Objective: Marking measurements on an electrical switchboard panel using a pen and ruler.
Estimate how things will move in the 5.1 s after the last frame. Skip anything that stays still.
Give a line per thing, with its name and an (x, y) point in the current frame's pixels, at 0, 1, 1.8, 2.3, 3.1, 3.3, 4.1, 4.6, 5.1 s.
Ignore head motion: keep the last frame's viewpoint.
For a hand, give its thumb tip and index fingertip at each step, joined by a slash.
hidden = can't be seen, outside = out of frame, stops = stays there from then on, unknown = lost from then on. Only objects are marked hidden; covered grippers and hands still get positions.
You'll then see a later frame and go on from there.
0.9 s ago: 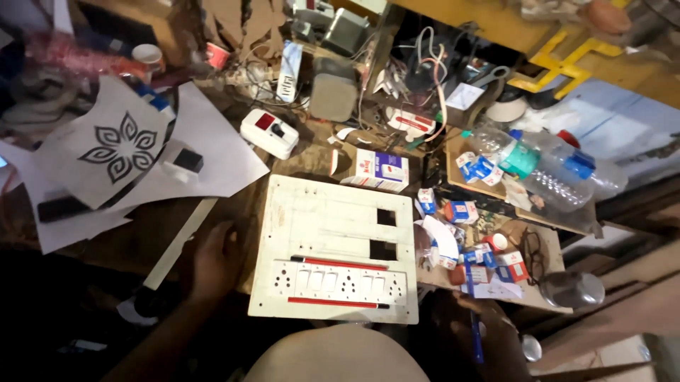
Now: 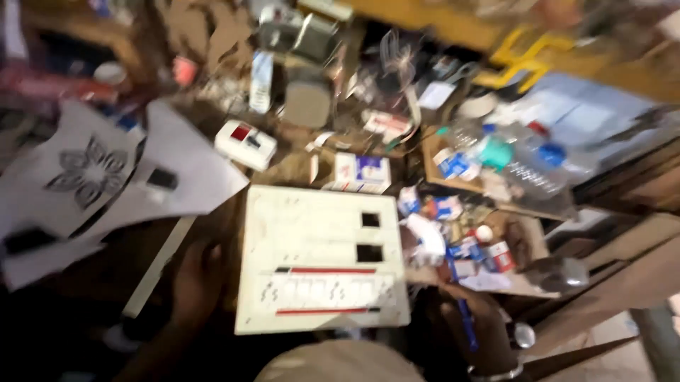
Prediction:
blue pen: (466, 322) (303, 262) (281, 268) (303, 278) (291, 298) (287, 299) (324, 277) (318, 265) (302, 267)
left hand: (215, 252)/(207, 240) (273, 297)/(243, 261) (277, 298)/(239, 260) (278, 298)/(239, 261) (277, 298)/(240, 261) (277, 297)/(240, 261) (277, 295)/(242, 259) (289, 298)/(233, 250) (289, 302)/(237, 251)
right hand: (446, 307)/(448, 285) (289, 276)/(289, 265) (268, 284)/(271, 279) (287, 291)/(288, 284) (277, 313)/(276, 306) (275, 314)/(273, 305) (308, 289)/(307, 281) (303, 277)/(304, 271) (290, 282)/(292, 276)

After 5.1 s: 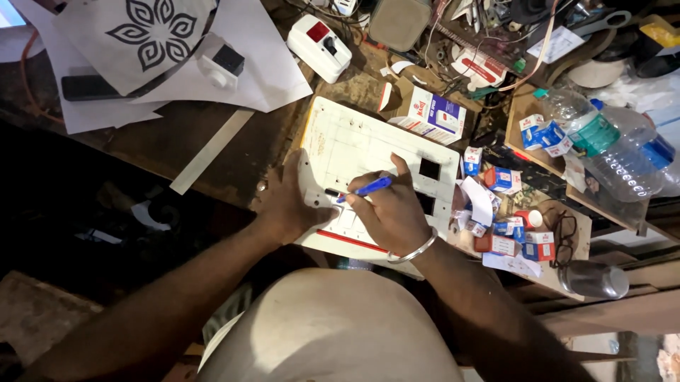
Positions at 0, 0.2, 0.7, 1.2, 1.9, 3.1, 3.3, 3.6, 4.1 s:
blue pen: (367, 189) (362, 201) (374, 221) (362, 223) (396, 218) (389, 200) (385, 194) (378, 209) (389, 230)
left hand: (334, 219)/(293, 151) (334, 219)/(292, 151) (334, 217)/(291, 150) (335, 218)/(293, 151) (334, 219)/(293, 153) (353, 223)/(338, 164) stops
right hand: (350, 200)/(352, 195) (348, 206)/(349, 201) (355, 225)/(355, 220) (344, 230)/(345, 226) (374, 223)/(374, 215) (372, 206)/(373, 200) (368, 205)/(370, 198) (365, 212)/(365, 207) (371, 234)/(369, 229)

